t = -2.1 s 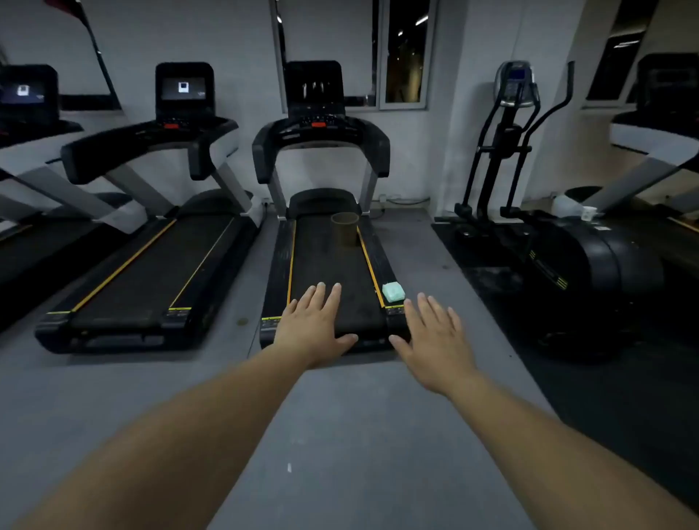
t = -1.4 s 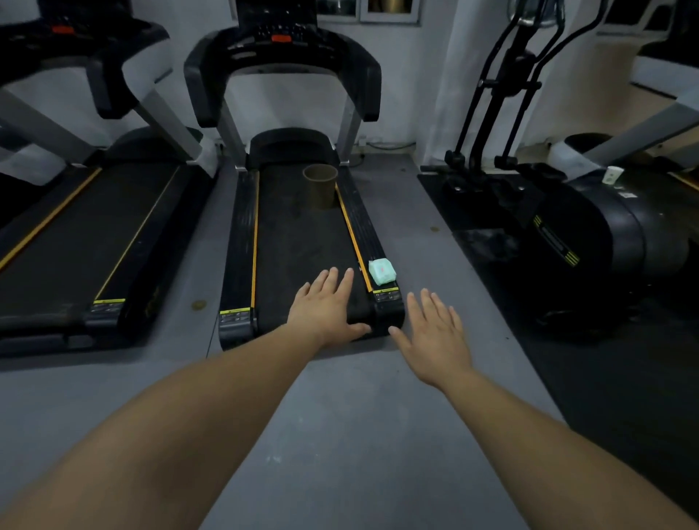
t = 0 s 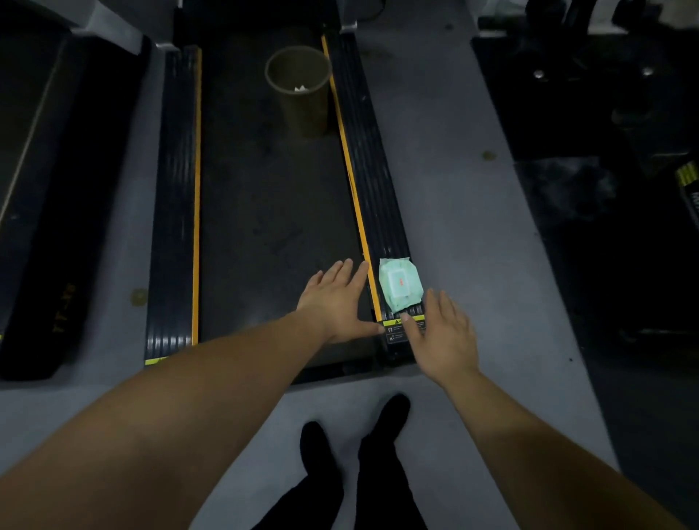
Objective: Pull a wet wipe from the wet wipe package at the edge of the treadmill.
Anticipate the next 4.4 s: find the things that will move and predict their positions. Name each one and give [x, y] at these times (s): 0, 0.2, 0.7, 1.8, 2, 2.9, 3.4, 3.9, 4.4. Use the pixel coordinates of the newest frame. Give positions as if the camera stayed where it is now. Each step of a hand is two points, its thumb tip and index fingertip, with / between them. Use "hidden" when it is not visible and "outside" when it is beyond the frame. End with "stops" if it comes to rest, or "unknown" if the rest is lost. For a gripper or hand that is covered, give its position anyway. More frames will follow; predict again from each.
left hand: [384, 326]/[365, 257] [392, 304]/[371, 246] [395, 296]/[382, 256] [395, 297]/[385, 262] [395, 297]/[386, 263] [395, 297]/[385, 262] [396, 296]/[386, 263] [402, 291]/[395, 265] [401, 293]/[395, 265]
right hand: [407, 312]/[429, 295] [409, 294]/[429, 278] [402, 300]/[414, 288] [423, 281]/[429, 271] [406, 284]/[405, 277] [401, 279]/[402, 285] [403, 289]/[399, 291] [402, 281]/[406, 287] [402, 281]/[407, 286]

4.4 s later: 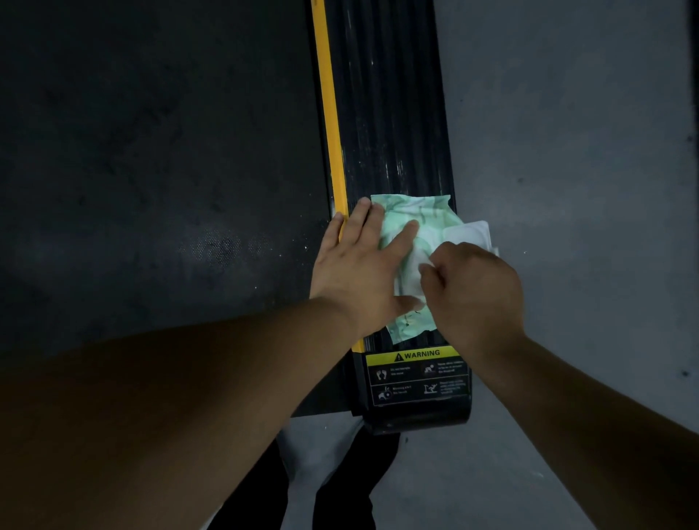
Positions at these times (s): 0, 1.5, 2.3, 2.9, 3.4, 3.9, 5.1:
green wet wipe package with flip lid: [415, 262] hidden [428, 272] [439, 256] [545, 370] stops
white wet wipe: [418, 262] hidden [409, 232] [385, 248] [397, 246] [460, 270] [545, 272]

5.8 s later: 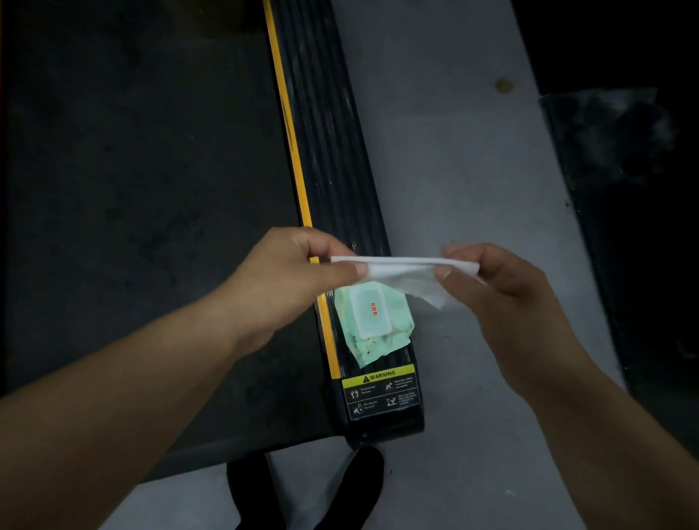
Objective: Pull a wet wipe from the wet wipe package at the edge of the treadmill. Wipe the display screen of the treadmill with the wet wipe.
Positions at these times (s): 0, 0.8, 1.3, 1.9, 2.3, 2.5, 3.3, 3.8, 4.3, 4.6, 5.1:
white wet wipe: [405, 273] [389, 294] [391, 272] [397, 273] [402, 272] [403, 270] [532, 68] hidden hidden hidden hidden
left hand: [363, 267]/[363, 267] [377, 277]/[376, 281] [375, 257]/[379, 267] [368, 231]/[362, 253] [390, 267]/[366, 223] [376, 278]/[363, 219] [296, 127]/outside unknown
right hand: [440, 269]/[438, 272] [440, 245]/[390, 266] [409, 264]/[411, 240] [421, 253]/[403, 253] [409, 268]/[393, 254] [414, 264]/[404, 250] [552, 51]/[537, 67] unknown

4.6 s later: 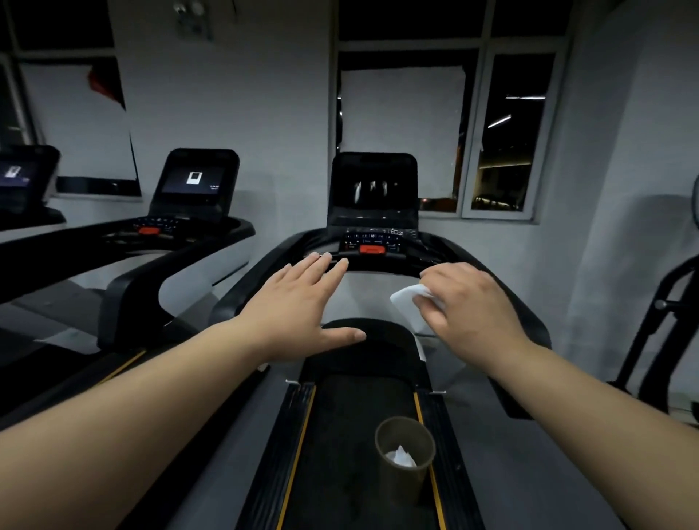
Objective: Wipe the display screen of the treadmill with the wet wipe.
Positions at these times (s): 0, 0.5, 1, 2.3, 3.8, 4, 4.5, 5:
white wet wipe: [412, 306] [392, 238] [391, 163] [372, 164] [343, 180] [342, 181] [341, 192] [344, 189]
left hand: [365, 331]/[347, 253] [385, 236]/[375, 191] [387, 158]/[378, 126] [362, 164]/[358, 145] [337, 193]/[334, 173] stops
right hand: [423, 298]/[428, 294] [400, 235]/[402, 233] [398, 162]/[398, 158] [374, 163]/[376, 162] [346, 186]/[345, 183] [342, 187]/[343, 184] [344, 197]/[342, 194] [346, 195]/[344, 190]

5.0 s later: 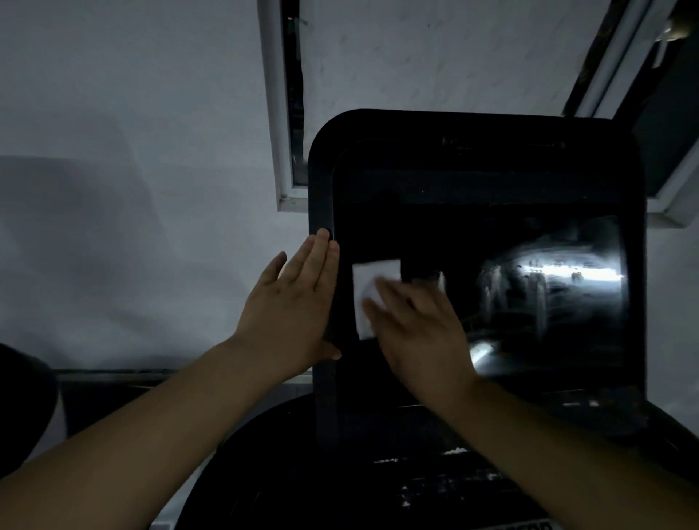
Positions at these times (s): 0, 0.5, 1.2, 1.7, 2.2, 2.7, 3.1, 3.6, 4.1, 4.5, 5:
white wet wipe: [375, 293] [390, 273] [409, 373] [410, 243] [424, 371] [428, 245] [435, 370] [439, 239] [439, 353] [454, 215] [437, 362]
left hand: [346, 346]/[330, 236] [347, 344]/[336, 238] [388, 350]/[376, 251] [387, 349]/[380, 252] [386, 349]/[376, 252] [386, 348]/[379, 252] [395, 348]/[384, 249] [415, 338]/[407, 245] stops
right hand: [387, 325]/[376, 302] [398, 302]/[387, 275] [418, 399]/[409, 376] [416, 267]/[411, 247] [427, 396]/[422, 374] [436, 266]/[427, 250] [442, 395]/[432, 372] [445, 260]/[435, 248] [445, 371]/[439, 362] [460, 228]/[451, 207] [442, 378]/[435, 353]

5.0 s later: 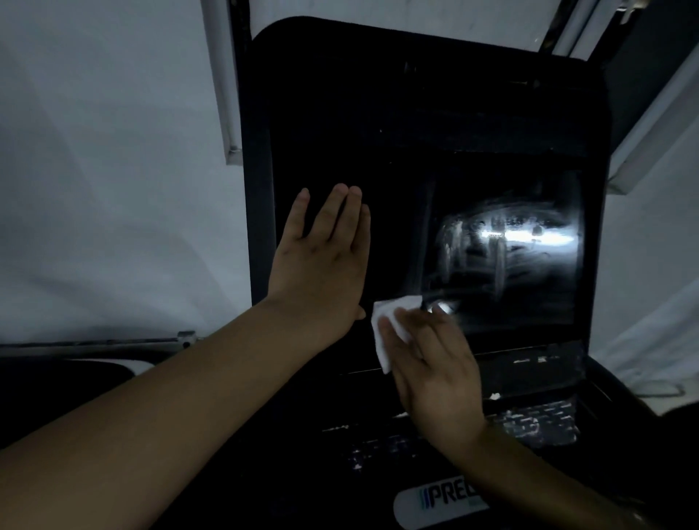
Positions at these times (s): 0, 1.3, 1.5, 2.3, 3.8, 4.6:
white wet wipe: [393, 325] [444, 185] [446, 236] [459, 193] [491, 246] [496, 281]
left hand: [371, 300]/[362, 194] [412, 288]/[406, 188] [404, 289]/[404, 189] [402, 287]/[403, 190] [463, 289]/[468, 195] [452, 286]/[463, 201]
right hand: [397, 341]/[391, 315] [449, 202]/[442, 180] [455, 257]/[447, 235] [457, 216]/[455, 198] [489, 270]/[488, 250] [492, 308]/[493, 285]

